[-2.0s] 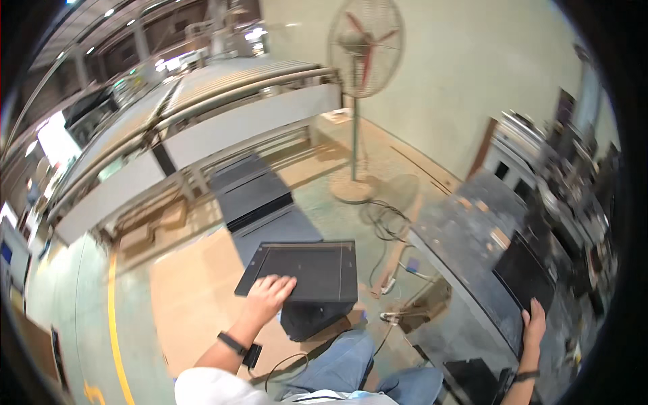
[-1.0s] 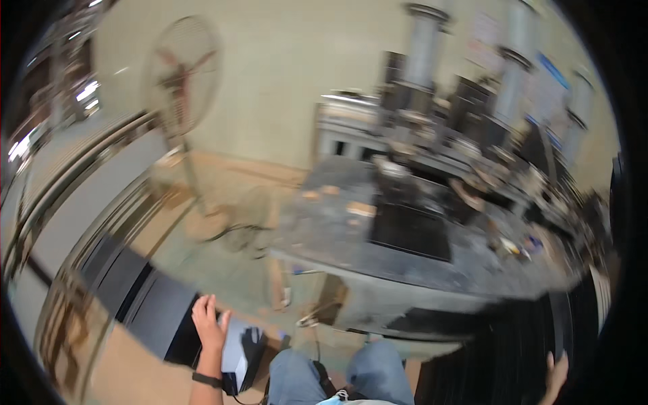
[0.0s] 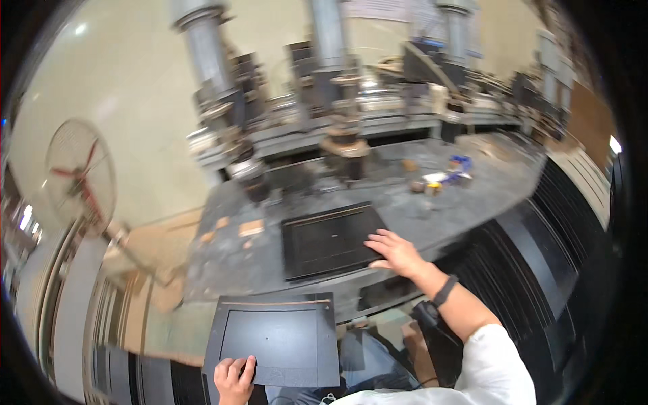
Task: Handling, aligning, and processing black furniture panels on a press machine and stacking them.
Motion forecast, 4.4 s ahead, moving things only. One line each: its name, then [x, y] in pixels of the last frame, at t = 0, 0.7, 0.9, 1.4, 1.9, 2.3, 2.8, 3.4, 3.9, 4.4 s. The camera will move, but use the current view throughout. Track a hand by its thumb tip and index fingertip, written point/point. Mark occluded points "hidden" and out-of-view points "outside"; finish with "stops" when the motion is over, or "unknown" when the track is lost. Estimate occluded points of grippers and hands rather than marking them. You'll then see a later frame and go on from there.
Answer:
black furniture panel: [271, 339] [151, 399] [145, 401] [146, 388] [146, 388] [146, 388] [146, 388] hidden hidden hidden
black furniture panel: [332, 241] [309, 220] [312, 220] [312, 220] [312, 220] [288, 250] [242, 395] [151, 394] [150, 392] [142, 389]
black furniture panel: [537, 248] hidden hidden hidden [533, 256] [401, 248] [315, 238] [304, 222] stops
left hand: [249, 371]/[252, 359] outside outside/[160, 404] [181, 394]/[161, 386] [296, 257]/[285, 239] [292, 297]/[283, 276] outside outside [187, 403]/[164, 402] [180, 385]/[158, 377]
right hand: [374, 263]/[369, 244] [347, 239]/[341, 220] [360, 248]/[352, 230] [539, 248]/[544, 226] [518, 301]/[532, 281] [462, 272]/[454, 256] [351, 260]/[352, 236] [343, 239]/[343, 219] [422, 251]/[416, 235] [542, 280]/[547, 258]

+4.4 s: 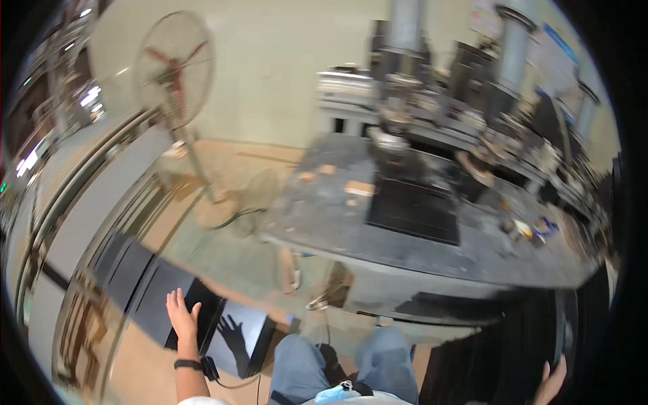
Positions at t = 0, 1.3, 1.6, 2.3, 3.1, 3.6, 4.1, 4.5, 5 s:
black furniture panel: [413, 210] [191, 336] [158, 303] stops
black furniture panel: hidden [411, 206] [410, 213] [410, 213] [382, 307] [243, 351] [234, 334] stops
black furniture panel: hidden hidden hidden hidden [432, 243] [413, 205] [414, 210] [414, 210] [386, 219]
black furniture panel: hidden hidden hidden hidden [558, 340] [558, 337] [558, 334] [558, 332] [474, 251]
left hand: [199, 305]/[179, 289] [191, 362]/[189, 347] [173, 314]/[164, 300] [237, 307]/[222, 290] [344, 330]/[351, 319] [239, 379]/[239, 362] [258, 355]/[240, 336] [285, 307]/[272, 287] [404, 266]/[397, 241]
right hand: [553, 366]/[566, 349] [434, 238]/[439, 220] [461, 257]/[463, 237] [549, 376]/[564, 357] [470, 279]/[472, 259] [442, 239]/[446, 223] [528, 298]/[537, 277] [536, 370]/[555, 351] [498, 286]/[496, 268]

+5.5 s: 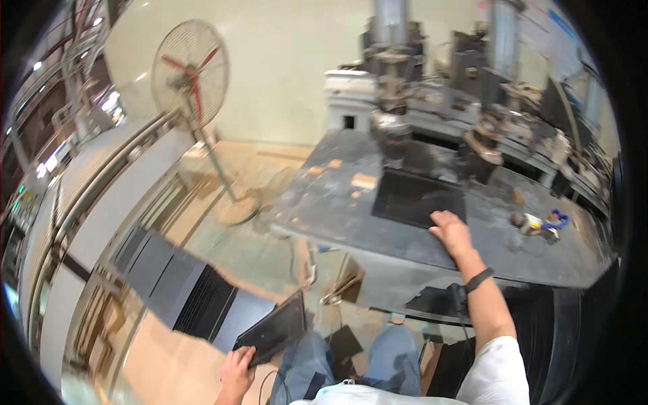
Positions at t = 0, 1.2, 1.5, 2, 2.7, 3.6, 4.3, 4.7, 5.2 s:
black furniture panel: [271, 329] [244, 319] [244, 319] [244, 319] hidden hidden hidden hidden hidden
black furniture panel: [419, 199] [426, 203] [395, 191] [289, 330] [241, 323] [239, 317] stops
black furniture panel: hidden [550, 326] [463, 249] [422, 204] stops
left hand: [252, 366]/[254, 349] [336, 257]/[329, 235] [403, 241]/[399, 219] [256, 358]/[263, 345] [263, 347]/[246, 329] [294, 370]/[289, 370] [273, 393]/[266, 389] [281, 337]/[275, 326] [286, 331]/[282, 318]
right hand: [430, 233]/[434, 217] [533, 379]/[549, 356] [500, 293]/[498, 272] [432, 238]/[437, 220] [465, 301]/[465, 286] outside [438, 382]/[432, 386] [525, 351]/[523, 344] unknown

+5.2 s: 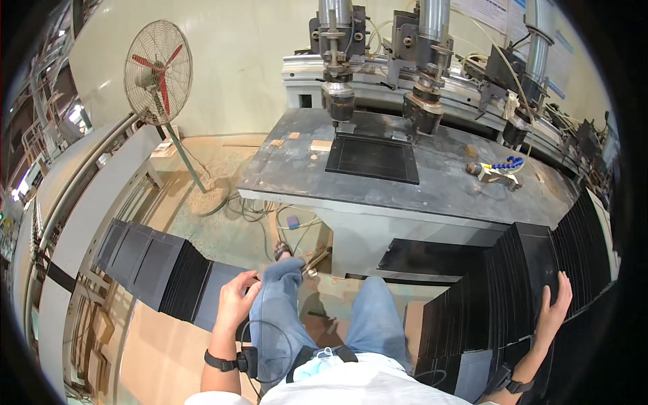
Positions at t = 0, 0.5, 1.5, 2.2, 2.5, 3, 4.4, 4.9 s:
black furniture panel: [372, 158] [372, 158] [372, 158] [372, 158] [372, 158] [356, 220] [222, 296] [216, 285]
black furniture panel: [540, 265] [543, 273] [461, 205] [400, 197] [394, 188] [377, 173] [380, 163] [360, 166]
dusty black furniture panel: hidden hidden [535, 266] [535, 266] [535, 266] [535, 266] [543, 271] [418, 184]
left hand: [261, 287]/[256, 275] [265, 287]/[260, 276] [304, 268]/[300, 258] [284, 291]/[281, 284] [366, 218]/[365, 203] [333, 251]/[342, 236] [251, 315]/[234, 300] [368, 194]/[360, 171]
right hand: [552, 291]/[563, 275] [532, 308]/[547, 293] [505, 269]/[507, 245] [462, 242]/[456, 220] [446, 219]/[436, 196] [413, 191]/[407, 175] [529, 308]/[546, 288] [469, 224]/[462, 199]

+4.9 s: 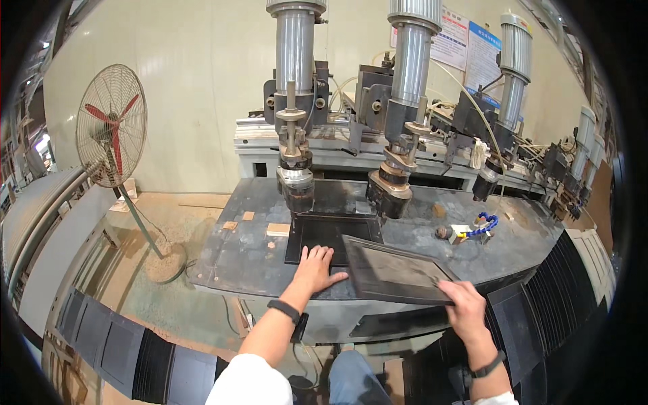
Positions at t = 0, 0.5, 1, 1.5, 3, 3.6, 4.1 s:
black furniture panel: [329, 238] [239, 376] [192, 386] [196, 377] hidden hidden hidden
dusty black furniture panel: [397, 271] [343, 241] [344, 237] [344, 237] [192, 389] [192, 376] [190, 378]
black furniture panel: [516, 329] [516, 329] [519, 322] [520, 317] [343, 231] [348, 235] [336, 239]
left hand: [341, 275]/[331, 251] [222, 398]/[225, 388] [207, 400]/[193, 385] [222, 396]/[204, 381] outside/[195, 396] [224, 393]/[199, 377] [338, 273]/[324, 249]
right hand: [452, 304]/[445, 284] [361, 271]/[364, 252] [372, 262]/[368, 238] [514, 360]/[531, 339] [370, 260]/[369, 243] [509, 328]/[521, 304] [477, 350]/[475, 333]

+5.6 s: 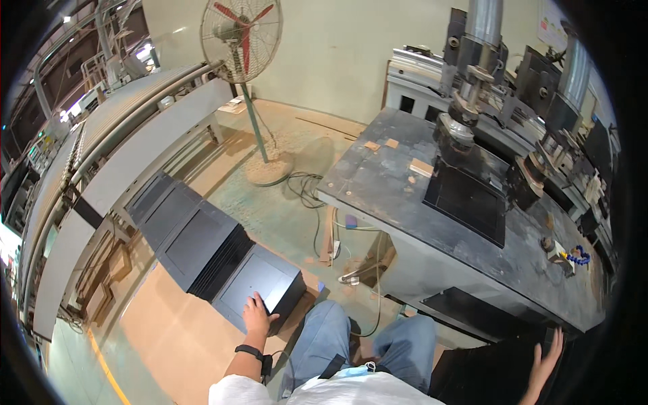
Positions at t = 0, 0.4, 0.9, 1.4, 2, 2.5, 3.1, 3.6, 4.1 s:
black furniture panel: [258, 287] [273, 286] [273, 286] hidden hidden hidden hidden hidden hidden
black furniture panel: [465, 202] [465, 202] [431, 256] [255, 306] [254, 290] [254, 287] [254, 287] [254, 287] hidden
black furniture panel: hidden [535, 358] [491, 227] [462, 196] [467, 201] [467, 201] [453, 193] [335, 310] [249, 292]
black furniture panel: hidden hidden [546, 376] hidden hidden hidden [521, 263] [471, 204] [460, 197]
left hand: [277, 318]/[253, 294] [429, 254]/[439, 224] [415, 276]/[430, 257] [241, 336]/[245, 318] [276, 319]/[258, 292] [340, 205]/[347, 203] [459, 238]/[452, 207] [293, 328]/[306, 318] [251, 314]/[247, 298]
right hand: [543, 349]/[558, 331] [507, 402]/[527, 381] [509, 263]/[508, 244] [471, 230]/[475, 213] [506, 285]/[510, 264] [510, 404]/[536, 393] [532, 322]/[540, 302] [482, 246]/[489, 230] [484, 244]/[491, 220]

